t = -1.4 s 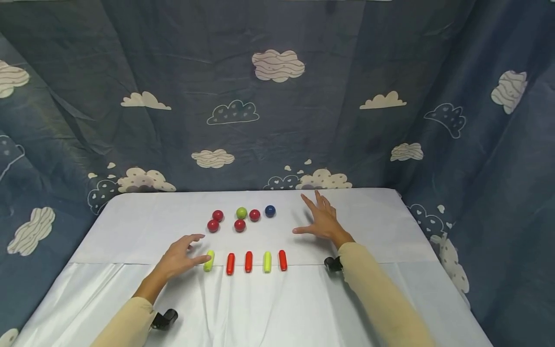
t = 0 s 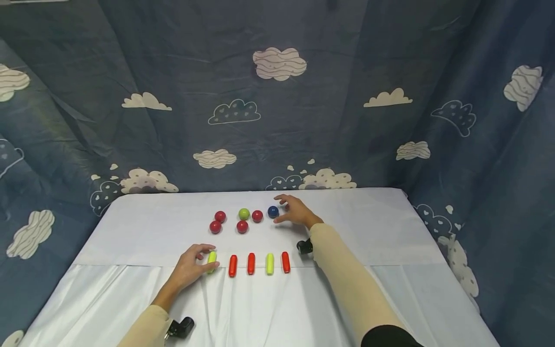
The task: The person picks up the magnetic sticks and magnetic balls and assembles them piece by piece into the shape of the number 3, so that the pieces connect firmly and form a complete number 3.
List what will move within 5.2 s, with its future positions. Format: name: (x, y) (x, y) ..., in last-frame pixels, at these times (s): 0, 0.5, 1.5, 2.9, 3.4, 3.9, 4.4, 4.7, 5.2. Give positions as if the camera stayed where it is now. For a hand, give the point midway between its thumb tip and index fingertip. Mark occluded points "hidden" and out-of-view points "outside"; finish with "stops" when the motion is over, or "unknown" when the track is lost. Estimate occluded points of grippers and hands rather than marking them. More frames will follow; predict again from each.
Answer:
yellow magnetic stick: (212, 261) (212, 260) (211, 260) (214, 257) (234, 268) (253, 282) (266, 289) (270, 291) (273, 292)
left hand: (225, 255) (226, 256) (223, 256) (227, 256) (248, 268) (265, 283) (279, 289) (282, 292) (286, 294)

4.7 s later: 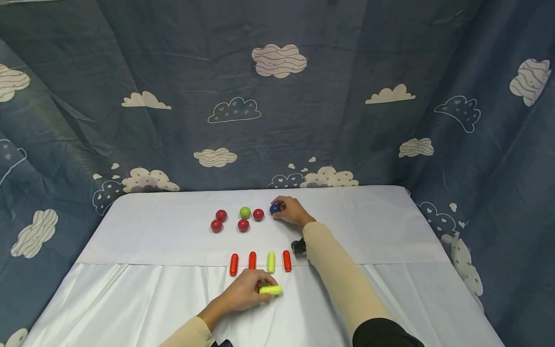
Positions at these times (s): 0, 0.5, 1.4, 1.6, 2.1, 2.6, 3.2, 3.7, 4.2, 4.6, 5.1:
blue magnetic ball: (275, 209) (275, 210) (283, 212) (288, 214) (298, 226) (307, 247) (307, 266) (300, 276) (293, 287) stops
right hand: (281, 210) (281, 210) (290, 212) (294, 213) (303, 224) (312, 244) (313, 266) (307, 276) (301, 286) stops

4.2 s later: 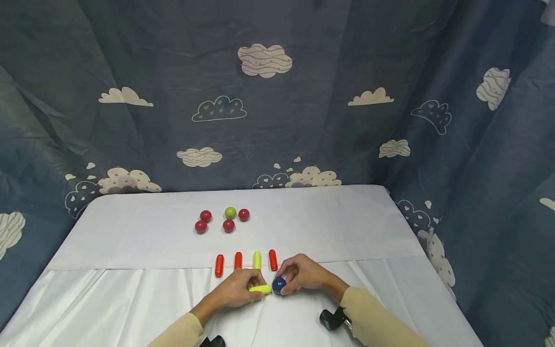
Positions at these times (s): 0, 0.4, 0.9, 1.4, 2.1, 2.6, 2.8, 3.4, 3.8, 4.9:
red magnetic ball: (200, 227) (200, 227) (200, 227) (200, 227) (200, 227) (200, 227) (200, 227) (201, 227) (200, 226) (202, 240)
left hand: (273, 290) (272, 290) (273, 290) (267, 290) (239, 253) (216, 229) (212, 226) (213, 224) (212, 224) (213, 239)

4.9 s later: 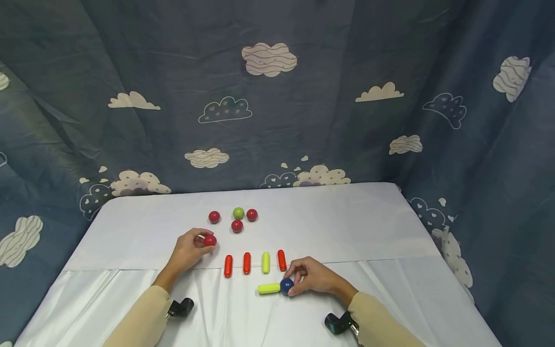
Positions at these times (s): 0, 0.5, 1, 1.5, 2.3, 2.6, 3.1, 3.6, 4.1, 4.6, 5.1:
red magnetic ball: (210, 241) (231, 255) (239, 276) (244, 285) (250, 287) stops
left hand: (221, 240) (243, 254) (252, 276) (257, 286) (264, 287) (265, 288) (272, 286) stops
right hand: (294, 285) (295, 285) (295, 285) (295, 284) (296, 285) (296, 285) (295, 285) (296, 282) (294, 260) (285, 254) (286, 256)

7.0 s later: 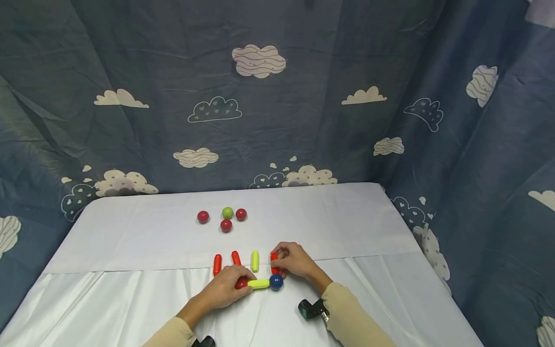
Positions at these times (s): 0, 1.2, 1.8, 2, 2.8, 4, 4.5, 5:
red magnetic ball: (241, 214) (241, 214) (241, 214) (241, 214) (241, 214) (254, 217) (262, 223) (269, 234)
right hand: (279, 259) (278, 240) (262, 218) (257, 214) (247, 215) (260, 216) (267, 222) (271, 234)

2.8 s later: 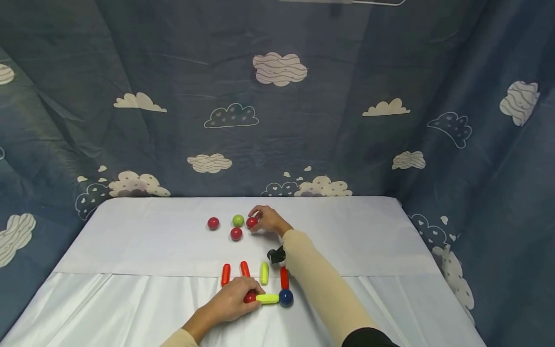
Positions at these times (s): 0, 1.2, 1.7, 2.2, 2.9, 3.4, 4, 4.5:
red magnetic ball: (252, 223) (266, 226) (274, 233) (280, 246) (282, 253) (283, 257) stops
right hand: (258, 223) (271, 226) (278, 232) (283, 245) (285, 252) (285, 257) stops

